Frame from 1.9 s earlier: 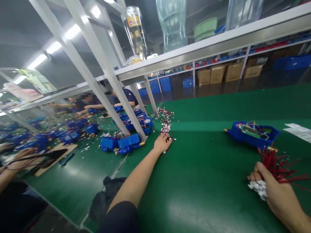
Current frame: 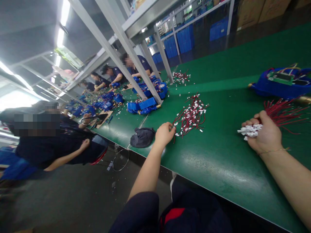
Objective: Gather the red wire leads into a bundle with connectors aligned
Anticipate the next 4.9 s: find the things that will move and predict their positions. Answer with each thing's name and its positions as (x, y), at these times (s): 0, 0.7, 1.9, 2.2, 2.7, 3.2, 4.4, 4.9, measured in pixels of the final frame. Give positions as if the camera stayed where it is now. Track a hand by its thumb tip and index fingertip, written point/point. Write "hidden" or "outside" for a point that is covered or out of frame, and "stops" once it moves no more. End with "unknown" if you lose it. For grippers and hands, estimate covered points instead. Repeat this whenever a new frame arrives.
bundle of red wire leads with white connectors: (266, 121) (264, 121) (244, 124) (249, 124) (239, 126) (247, 125) (262, 124) (255, 123)
left hand: (175, 129)/(173, 128) (169, 126)/(168, 127) (213, 123)/(213, 121) (201, 126)/(199, 127) (232, 138)/(232, 137) (230, 129)/(229, 128) (236, 129)/(231, 129) (182, 118)/(187, 115)
right hand: (259, 113)/(258, 118) (257, 112)/(257, 116) (237, 116)/(232, 124) (245, 112)/(240, 120) (233, 118)/(225, 123) (241, 114)/(235, 121) (245, 116)/(249, 123) (244, 116)/(244, 121)

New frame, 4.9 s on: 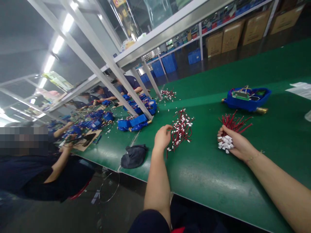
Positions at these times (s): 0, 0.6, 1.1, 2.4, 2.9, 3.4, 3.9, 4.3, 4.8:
bundle of red wire leads with white connectors: (230, 132) (230, 131) (231, 131) (229, 133) (236, 130) (222, 137) (232, 132) (232, 133) (225, 136)
left hand: (171, 132)/(176, 129) (168, 141)/(170, 141) (162, 147)/(163, 144) (210, 137)/(210, 137) (202, 135)/(201, 136) (207, 137)/(208, 133) (199, 132)/(197, 132) (205, 143)/(204, 141) (217, 148)/(222, 145)
right hand: (221, 127)/(222, 131) (222, 126)/(223, 129) (222, 127)/(222, 129) (220, 126)/(213, 128) (228, 121)/(229, 128) (211, 134)/(213, 139) (223, 125)/(224, 128) (223, 126)/(223, 129) (214, 132)/(217, 138)

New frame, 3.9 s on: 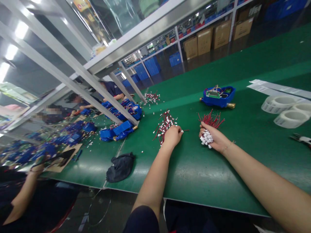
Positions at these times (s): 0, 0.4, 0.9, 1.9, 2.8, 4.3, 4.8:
bundle of red wire leads with white connectors: (209, 128) (209, 129) (203, 133) (219, 125) (218, 123) (209, 126) (209, 125)
left hand: (182, 132)/(181, 132) (188, 142)/(187, 140) (197, 145)/(201, 142) (190, 129)/(188, 127) (180, 130)/(185, 126) (172, 121)/(169, 120) (162, 121)/(163, 116)
right hand: (201, 123)/(202, 126) (201, 124)/(202, 126) (193, 130)/(196, 136) (209, 124)/(218, 130) (209, 117)/(210, 121) (203, 121)/(203, 124) (202, 121)/(203, 124)

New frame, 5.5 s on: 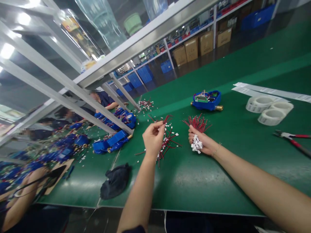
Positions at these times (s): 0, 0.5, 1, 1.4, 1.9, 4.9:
bundle of red wire leads with white connectors: (197, 133) (197, 134) (197, 134) (191, 141) (204, 128) (205, 127)
left hand: (164, 126)/(164, 125) (195, 150)/(200, 147) (182, 139)/(182, 133) (188, 144)/(180, 128) (167, 136)/(166, 134) (159, 118)/(157, 118)
right hand: (191, 126)/(191, 132) (189, 133)/(184, 135) (189, 129)/(191, 135) (181, 140)/(181, 141) (198, 120)/(201, 127) (199, 119)/(200, 125)

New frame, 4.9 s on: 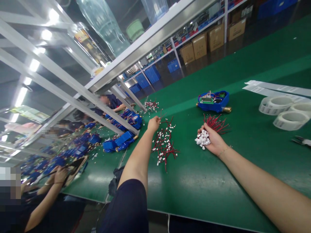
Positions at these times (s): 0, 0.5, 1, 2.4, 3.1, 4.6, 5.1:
bundle of red wire leads with white connectors: (209, 131) (209, 130) (210, 130) (210, 130) (199, 137) (206, 133) (206, 133)
left hand: (163, 121)/(161, 120) (169, 122)/(167, 122) (192, 129)/(188, 129) (190, 139)/(191, 141) (194, 142)/(194, 144) (168, 132)/(171, 129) (166, 126)/(165, 128)

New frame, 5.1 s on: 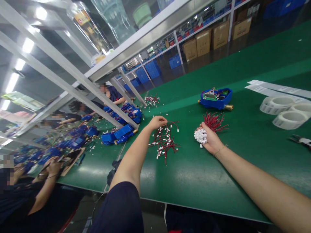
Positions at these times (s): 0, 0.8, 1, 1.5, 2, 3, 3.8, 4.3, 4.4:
left hand: (168, 121)/(167, 122) (174, 127)/(172, 128) (179, 125)/(178, 122) (178, 127)/(178, 128) (180, 137)/(184, 138) (168, 126)/(166, 124) (170, 128)/(174, 128) (169, 130)/(169, 130) (176, 129)/(177, 130)

